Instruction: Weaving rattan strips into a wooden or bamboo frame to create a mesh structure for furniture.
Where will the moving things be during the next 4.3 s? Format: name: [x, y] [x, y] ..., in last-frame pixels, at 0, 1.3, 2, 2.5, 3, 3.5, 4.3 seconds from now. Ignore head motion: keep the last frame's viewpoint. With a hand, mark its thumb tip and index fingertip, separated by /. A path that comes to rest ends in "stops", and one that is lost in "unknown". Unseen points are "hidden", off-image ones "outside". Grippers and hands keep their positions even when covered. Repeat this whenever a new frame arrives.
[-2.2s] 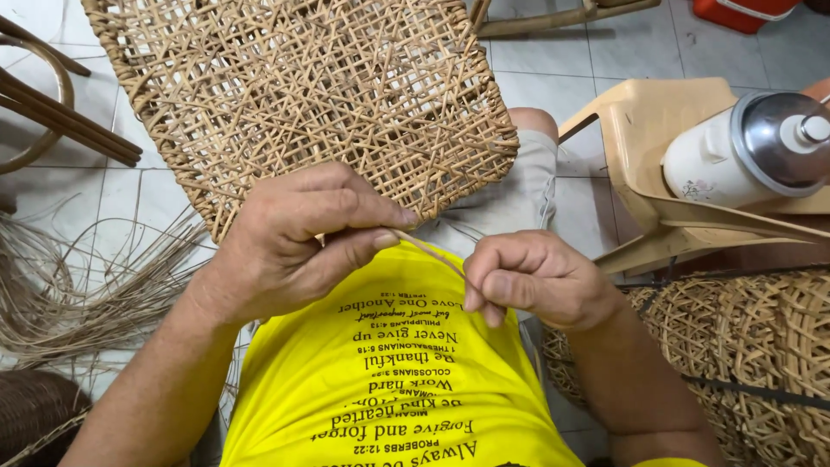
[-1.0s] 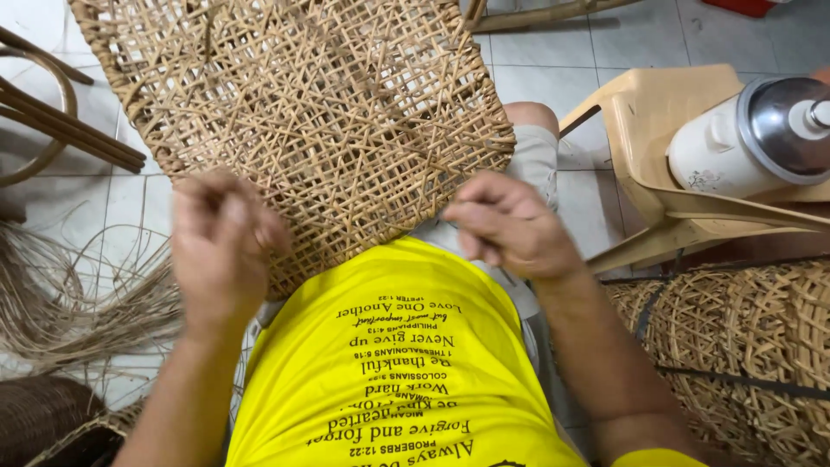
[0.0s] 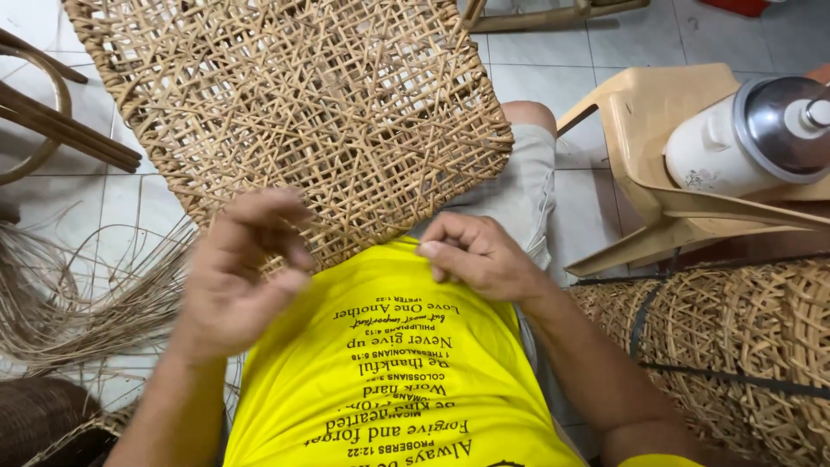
long thin rattan strip: [344, 233] [258, 175] [270, 90] [293, 88] [184, 47] [205, 82] [135, 111]
left hand: [304, 266]/[299, 209] [377, 201]/[390, 194] [364, 158]/[380, 153] [387, 162]/[402, 156] [380, 171]/[395, 164] [380, 178]/[394, 163] [355, 169]/[373, 157]
right hand: [424, 253]/[425, 262] [407, 243]/[380, 221] [399, 192]/[387, 168] [416, 201]/[406, 179] [406, 201]/[394, 186] [409, 188]/[398, 180] [401, 237]/[384, 205]

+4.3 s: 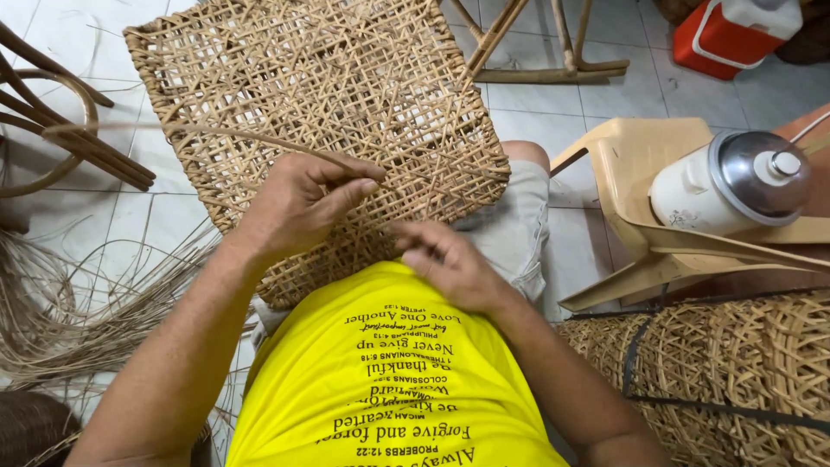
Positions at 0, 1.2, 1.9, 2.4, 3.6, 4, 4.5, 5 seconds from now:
long thin rattan strip: [188, 127] [174, 176] [169, 279] [169, 278] [204, 212] [206, 183] [178, 144] [163, 133]
left hand: [370, 188]/[386, 178] [341, 194]/[357, 185] [383, 232]/[393, 223] [378, 238]/[390, 224] [373, 256]/[390, 250] [354, 250]/[371, 236] [338, 238]/[351, 226] [308, 191]/[319, 187]
right hand: [406, 252]/[391, 223] [382, 312]/[364, 253] [378, 314]/[363, 262] [379, 313]/[364, 260] [389, 249]/[383, 253] [393, 243]/[392, 260] [394, 249]/[384, 248] [381, 277]/[362, 243]

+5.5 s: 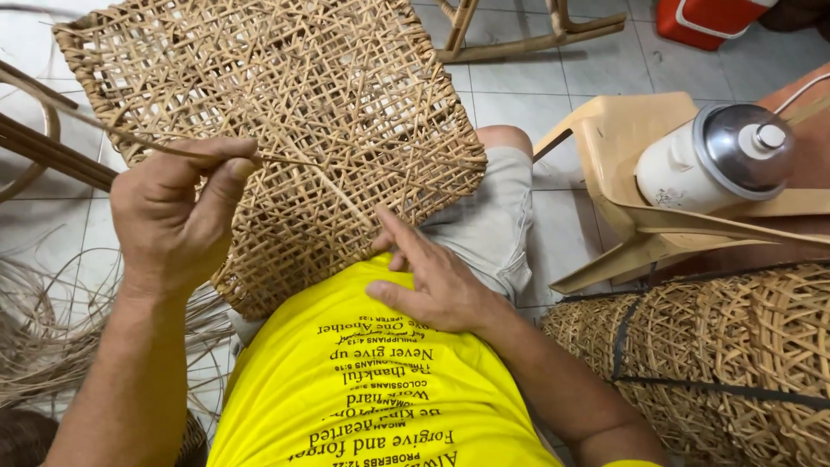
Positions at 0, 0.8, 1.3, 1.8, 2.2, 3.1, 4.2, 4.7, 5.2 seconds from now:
long thin rattan strip: [110, 130] [166, 180] [301, 189] [157, 111] [157, 109] [165, 105] [315, 174] [389, 144] [377, 229]
left hand: [243, 157]/[249, 161] [351, 218]/[361, 208] [356, 222]/[361, 211] [349, 188]/[348, 191] [349, 183]/[349, 183] [353, 199]/[357, 192] [350, 270]/[333, 248] [381, 236]/[368, 202] [360, 221]/[368, 208]
right hand: [373, 286]/[374, 202] [364, 320]/[349, 254] [359, 329]/[347, 263] [359, 326]/[346, 256] [359, 325]/[346, 257] [378, 240]/[394, 245] [477, 265]/[480, 267] [401, 258]/[401, 258] [411, 251]/[410, 260]

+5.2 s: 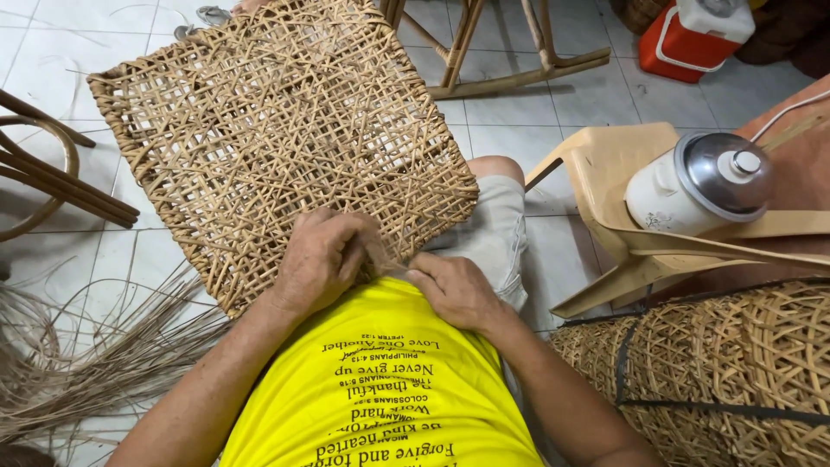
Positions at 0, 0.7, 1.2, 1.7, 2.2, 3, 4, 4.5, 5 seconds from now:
long thin rattan strip: [379, 253] [378, 261] [369, 265] [446, 296] [390, 262] [423, 283] [397, 269] [411, 271] hidden
left hand: [363, 245]/[370, 233] [352, 245]/[371, 224] [363, 249]/[375, 220] [358, 249]/[375, 230] [358, 255]/[370, 241] [367, 265]/[367, 253] [360, 265]/[359, 251] [342, 243]/[345, 233] [235, 257]/[171, 211]
right hand: [410, 273]/[410, 282] [526, 339]/[519, 319] [416, 278]/[413, 285] [527, 335]/[523, 348] [404, 275]/[399, 275] [462, 298]/[456, 311] [410, 270]/[413, 287] [412, 271]/[407, 273] [416, 274]/[410, 273]

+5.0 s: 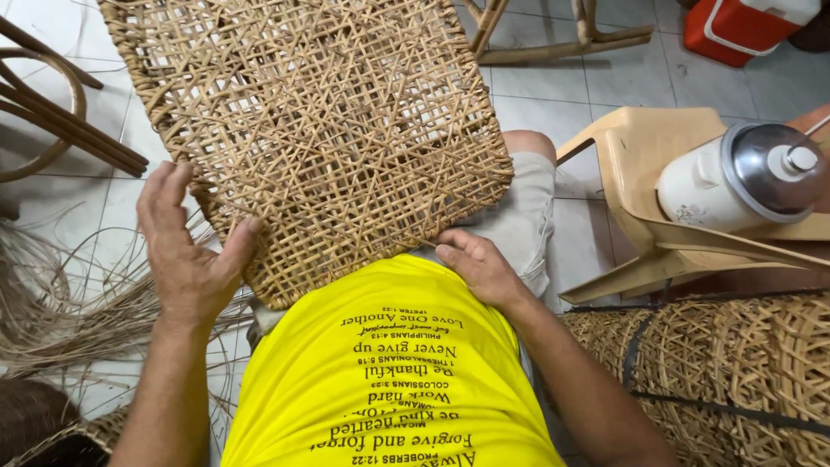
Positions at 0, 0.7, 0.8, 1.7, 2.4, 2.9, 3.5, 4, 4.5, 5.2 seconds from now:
square woven rattan panel: [306, 109] [328, 125] [332, 128] [243, 141] [202, 186] [122, 60] [359, 82] [364, 119] [353, 120] [343, 121]
long thin rattan strip: hidden hidden hidden hidden [436, 348] [505, 341] [599, 333] [599, 333] [613, 300] [271, 116]
left hand: [254, 219]/[188, 163] [252, 216]/[173, 162] [249, 219]/[175, 168] [21, 150]/outside [179, 51]/outside unknown
right hand: [438, 251]/[430, 249] [439, 248]/[441, 253] [440, 247]/[451, 258] [492, 196]/[466, 155] [551, 379]/[498, 385] [452, 252]/[433, 185] [424, 232]/[420, 206] [441, 201]/[453, 161] [441, 214]/[454, 163] [481, 158]/[447, 152]

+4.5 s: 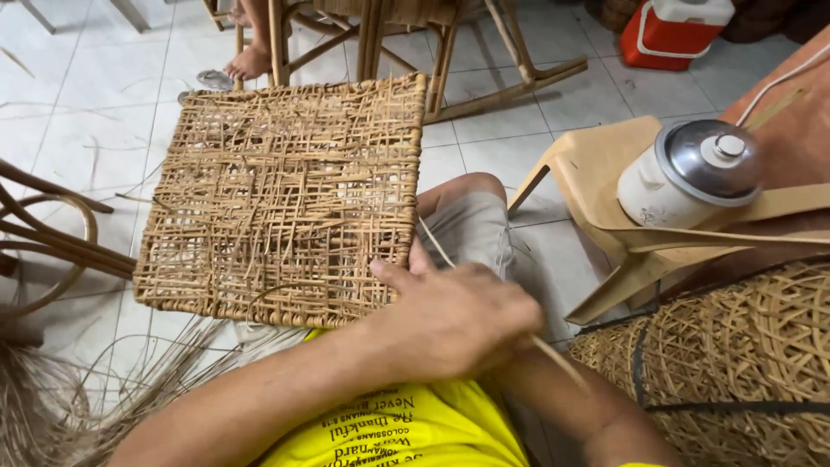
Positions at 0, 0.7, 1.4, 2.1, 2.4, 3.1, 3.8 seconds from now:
square woven rattan panel: [285, 201] [283, 203] [245, 203] [275, 204] [290, 208] [281, 206] [282, 207]
long thin rattan strip: [499, 311] [232, 209] [144, 143] hidden hidden [281, 250] [262, 238]
left hand: [513, 332]/[512, 326] [45, 175]/[87, 175] [236, 247]/[184, 204] [188, 258]/[140, 231] [234, 302]/[236, 265] [312, 275]/[314, 277] [306, 268]/[305, 272]
right hand: [374, 264]/[390, 217] [407, 209]/[385, 209] [370, 235]/[369, 231] [367, 254]/[380, 262] [377, 269]/[369, 260] [369, 265]/[365, 274] [372, 308]/[366, 279]

